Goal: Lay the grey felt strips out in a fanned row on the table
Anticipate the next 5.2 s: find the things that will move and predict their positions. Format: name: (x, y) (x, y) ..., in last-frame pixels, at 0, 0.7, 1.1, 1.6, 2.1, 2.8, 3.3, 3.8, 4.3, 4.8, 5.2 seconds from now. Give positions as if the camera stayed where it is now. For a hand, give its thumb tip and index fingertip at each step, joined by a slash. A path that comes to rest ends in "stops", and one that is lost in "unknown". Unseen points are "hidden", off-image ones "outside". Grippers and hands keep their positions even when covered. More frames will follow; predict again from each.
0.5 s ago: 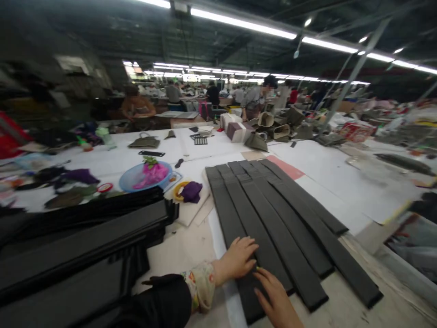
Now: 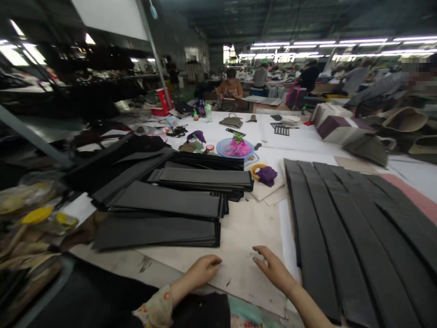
stack of grey felt strips: (158, 232) (153, 233) (157, 240) (254, 271) hidden hidden hidden hidden hidden hidden hidden
left hand: (217, 267)/(222, 264) (163, 241)/(169, 246) unknown
right hand: (256, 259)/(252, 251) (209, 225)/(208, 227) (214, 279)/(210, 258) (272, 295)/(271, 281) outside outside outside outside outside outside outside

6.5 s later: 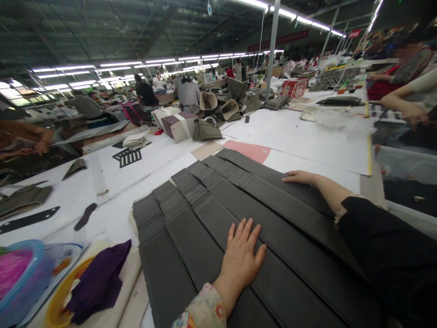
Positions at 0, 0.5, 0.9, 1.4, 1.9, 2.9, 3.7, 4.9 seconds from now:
right hand: (282, 180)/(283, 177) (280, 175)/(281, 177) (277, 178)/(281, 177) (279, 179)/(284, 180) (277, 179)/(286, 179) (326, 310)/(309, 266) unknown

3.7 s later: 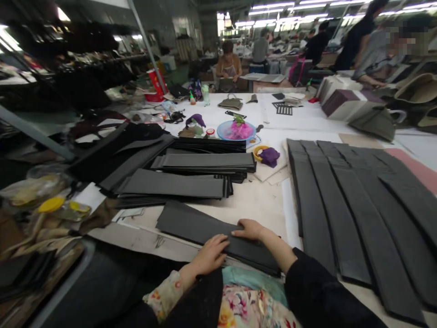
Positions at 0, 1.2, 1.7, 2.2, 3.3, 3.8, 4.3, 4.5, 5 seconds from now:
stack of grey felt strips: (215, 235) (216, 236) (224, 240) (289, 254) (313, 272) (292, 273) (289, 271) (288, 271) (290, 268)
left hand: (222, 257)/(229, 244) (172, 233)/(174, 223) (189, 172)/(201, 175) (270, 202)/(279, 212) (276, 220)/(272, 216) (261, 233)/(251, 240) (253, 228)/(259, 223) (253, 228)/(258, 223) (252, 227)/(255, 220)
right hand: (233, 234)/(238, 227) (244, 250)/(245, 239) (275, 294)/(265, 259) outside/(329, 285) (345, 295)/(332, 295) (267, 261)/(275, 238) (269, 261)/(276, 239) (270, 262)/(277, 240) (271, 263)/(278, 242)

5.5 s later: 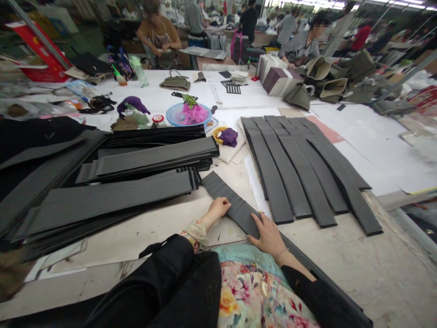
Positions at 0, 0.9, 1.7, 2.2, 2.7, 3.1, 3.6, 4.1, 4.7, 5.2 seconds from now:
left hand: (229, 205)/(229, 207) (226, 201)/(225, 204) (222, 196)/(221, 198) (221, 194)/(218, 192) (223, 194)/(221, 196) (220, 194)/(217, 191) (218, 191)/(216, 193) (218, 189)/(216, 191) (217, 190)/(214, 187) (218, 186)/(216, 188)

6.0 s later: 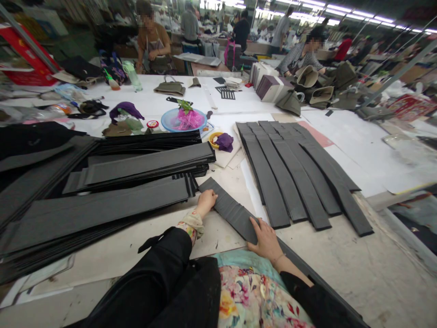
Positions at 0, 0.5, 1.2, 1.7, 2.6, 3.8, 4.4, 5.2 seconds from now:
stack of grey felt strips: (259, 237) (259, 236) (260, 237) (260, 239) (258, 237) (267, 242) (273, 243) (317, 260)
left hand: (217, 196)/(215, 198) (215, 194)/(212, 192) (216, 193)/(215, 195) (215, 192)/(210, 190) (211, 189)/(209, 188) (212, 194)/(209, 195) (221, 203)/(225, 207) unknown
right hand: (251, 242)/(251, 219) (250, 241)/(251, 217) (252, 243)/(253, 220) (251, 242)/(252, 219) (249, 240)/(250, 217) (255, 249)/(257, 224) (260, 235)/(261, 225) (320, 280)/(313, 274)

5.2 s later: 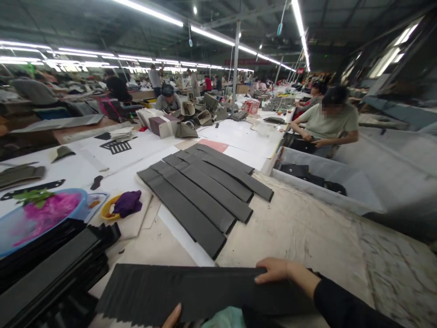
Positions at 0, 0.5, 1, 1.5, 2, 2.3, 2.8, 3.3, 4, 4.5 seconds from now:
stack of grey felt strips: (222, 293) (255, 196) (243, 151) (239, 160) (234, 160) (231, 160) (214, 163) stops
thick stack of grey felt strips: (61, 314) (61, 314) (61, 314) (61, 314) (61, 314) (61, 314) (61, 314) outside outside outside
right hand: (259, 283)/(258, 278) (274, 213)/(272, 216) (258, 159)/(257, 164) (250, 163)/(253, 169) unknown

